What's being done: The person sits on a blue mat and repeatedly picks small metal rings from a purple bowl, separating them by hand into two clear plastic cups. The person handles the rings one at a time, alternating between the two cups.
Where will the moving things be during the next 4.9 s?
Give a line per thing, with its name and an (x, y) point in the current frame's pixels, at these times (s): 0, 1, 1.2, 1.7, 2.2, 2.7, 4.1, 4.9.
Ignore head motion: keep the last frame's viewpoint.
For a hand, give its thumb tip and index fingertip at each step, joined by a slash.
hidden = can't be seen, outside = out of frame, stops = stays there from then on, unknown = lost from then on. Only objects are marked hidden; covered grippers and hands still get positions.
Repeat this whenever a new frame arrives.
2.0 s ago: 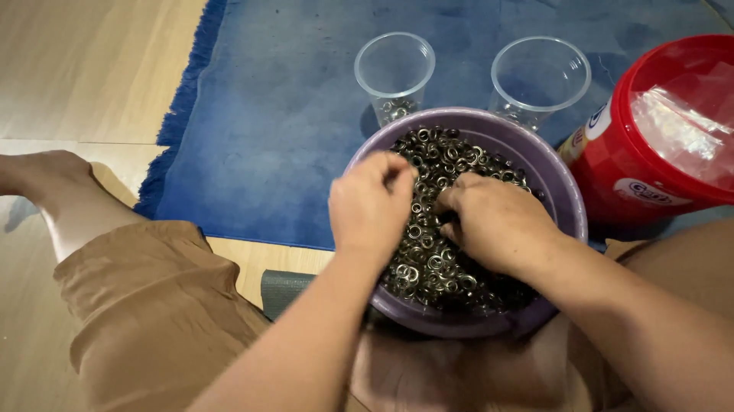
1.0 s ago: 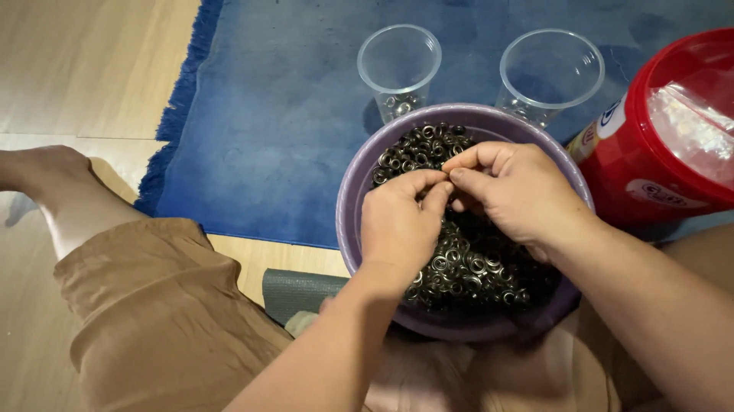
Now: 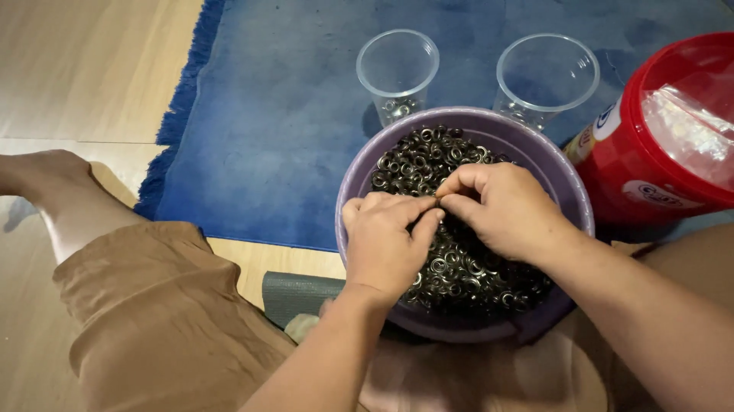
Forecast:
small metal ring: (438, 203) (457, 171) (467, 159) (557, 62) hidden hidden hidden hidden
small dark metal ring: hidden hidden hidden hidden hidden hidden (438, 201) (446, 182)
left hand: (435, 213)/(436, 203) (389, 84)/(394, 102) (415, 178)/(418, 199) (421, 217)/(420, 220) (422, 220)/(419, 218) (439, 236)/(432, 221) (442, 227)/(431, 205) (448, 200)/(439, 182)
right hand: (443, 200)/(439, 200) (455, 177)/(457, 168) (468, 156)/(473, 151) (558, 53)/(575, 53) (564, 61)/(573, 47) (474, 249)/(472, 212) (451, 205)/(434, 194) (445, 188)/(450, 178)

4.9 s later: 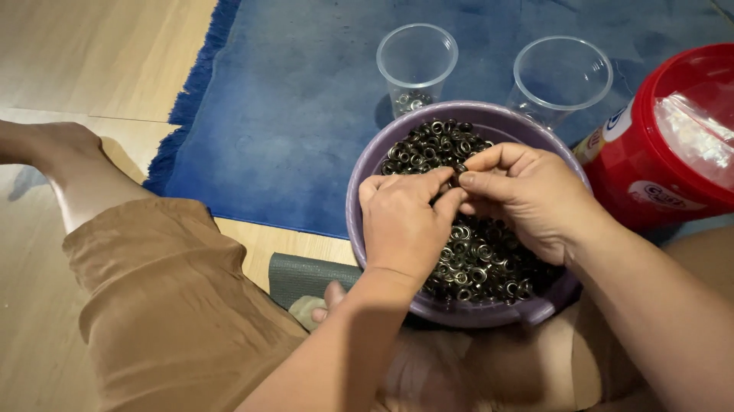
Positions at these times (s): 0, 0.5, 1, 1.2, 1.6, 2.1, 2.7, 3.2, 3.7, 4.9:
small dark metal ring: (458, 172) (456, 170) (418, 39) hidden hidden hidden hidden hidden hidden hidden
small silver metal ring: (459, 177) (464, 189) (476, 181) (478, 179) (475, 173) (469, 171) (497, 139) (579, 64) hidden hidden
left hand: (458, 190)/(451, 172) (450, 179)/(446, 171) (422, 42)/(427, 60) (417, 31)/(412, 28) (482, 150)/(481, 160) (427, 49)/(430, 57) (472, 173)/(469, 169) (453, 218)/(448, 214) (453, 221)/(433, 185) (430, 211)/(434, 208)
right hand: (457, 177)/(462, 168) (461, 177)/(467, 171) (473, 170)/(480, 166) (477, 166)/(486, 161) (474, 158)/(478, 160) (473, 168)/(477, 158) (497, 140)/(501, 132) (584, 56)/(597, 57) (481, 174)/(478, 152) (447, 209)/(440, 206)

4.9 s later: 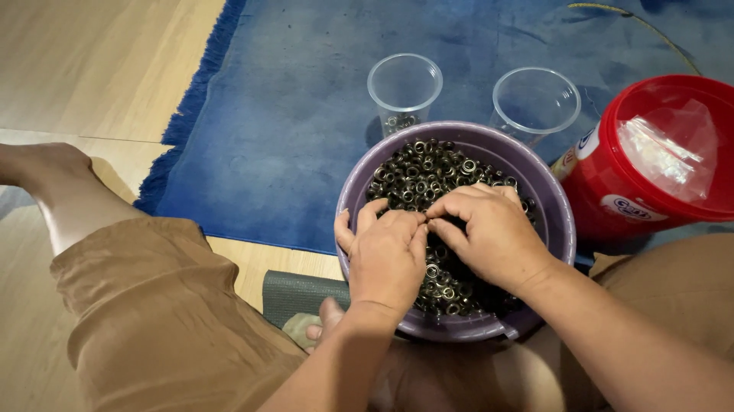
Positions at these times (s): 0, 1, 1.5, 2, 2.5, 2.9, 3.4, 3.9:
small dark metal ring: (423, 217) (400, 75) hidden hidden hidden hidden hidden hidden
left hand: (419, 226)/(422, 224) (410, 87)/(400, 97) (444, 184)/(452, 181) (416, 115)/(422, 121) (431, 198)/(440, 191) (422, 218)/(423, 208) (426, 212)/(425, 202) (412, 165)/(410, 153)
right hand: (434, 224)/(428, 221) (447, 229)/(440, 219) (454, 189)/(447, 185) (448, 212)/(440, 199) (438, 216)/(441, 215) (432, 209)/(421, 200) (437, 216)/(421, 195) (451, 209)/(440, 193)

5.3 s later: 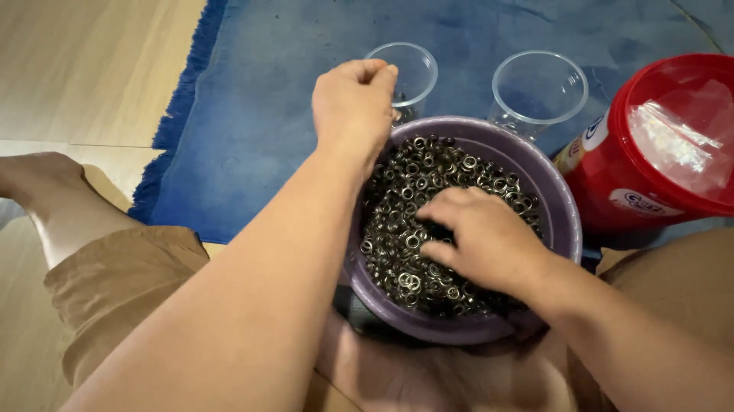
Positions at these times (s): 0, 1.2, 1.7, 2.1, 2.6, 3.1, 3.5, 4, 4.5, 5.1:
small metal ring: hidden hidden hidden hidden hidden hidden hidden (425, 212) (429, 208) (512, 118)
left hand: (390, 69)/(399, 74) (385, 66)/(388, 86) (441, 181)/(449, 178) (414, 131)/(424, 128) (458, 177)/(457, 186) (385, 73)/(388, 74) (422, 208)/(427, 201) (421, 219)/(422, 214) (429, 220)/(427, 220) (440, 227)/(433, 216)
right hand: (422, 250)/(417, 215) (441, 230)/(441, 221) (458, 177)/(454, 177) (450, 184)/(452, 171) (451, 180)/(455, 177) (419, 246)/(420, 219) (440, 223)/(441, 217) (432, 212)/(428, 212) (438, 205)/(431, 205) (521, 121)/(517, 119)

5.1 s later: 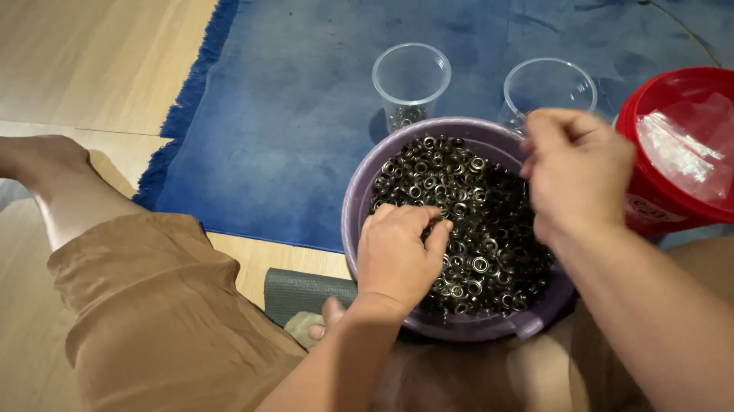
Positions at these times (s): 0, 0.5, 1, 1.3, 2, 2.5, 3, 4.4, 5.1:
small metal ring: hidden hidden (435, 210) (439, 205) (457, 185) (462, 167) (409, 77) hidden hidden
left hand: (446, 223)/(439, 213) (440, 231)/(424, 210) (436, 222)/(431, 210) (435, 215)/(432, 215) (402, 79)/(391, 65) (458, 175)/(462, 175) (404, 72)/(405, 79) (436, 216)/(435, 209) (422, 207)/(429, 212)
right hand: (530, 122)/(527, 119) (484, 183)/(482, 159) (444, 213)/(434, 209) (448, 207)/(439, 199) (459, 192)/(458, 182) (462, 178)/(468, 166) (433, 228)/(426, 211) (441, 202)/(432, 203) (436, 216)/(431, 208)

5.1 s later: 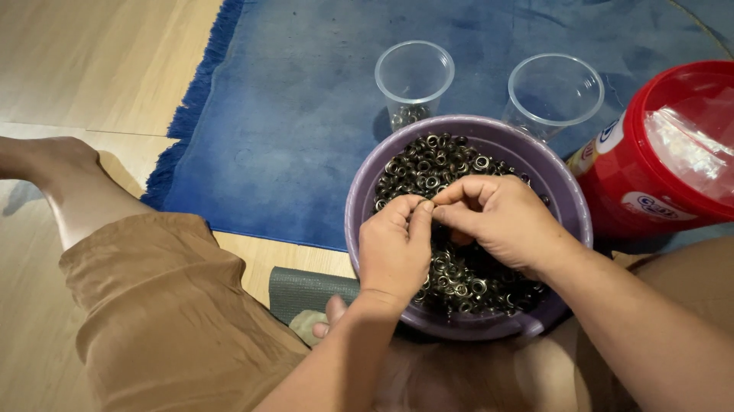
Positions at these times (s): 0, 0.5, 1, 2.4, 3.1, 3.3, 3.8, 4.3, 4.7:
small metal ring: (431, 205) (443, 191) (444, 191) hidden hidden hidden hidden hidden hidden
small dark metal ring: hidden hidden hidden hidden hidden (467, 190) (474, 183) (465, 173) (427, 76)
left hand: (423, 205)/(431, 210) (434, 210)/(436, 205) (432, 210)/(435, 204) (480, 156)/(480, 151) (475, 152)/(481, 148) (459, 198)/(472, 187) (472, 190)/(470, 178) (463, 173)/(454, 169) (425, 81)/(418, 79)
right hand: (437, 214)/(432, 206) (448, 197)/(449, 199) (455, 190)/(455, 188) (490, 192)/(483, 183) (460, 230)/(469, 229) (472, 197)/(467, 190) (480, 184)/(471, 173) (471, 183)/(471, 169) (469, 192)/(467, 175)

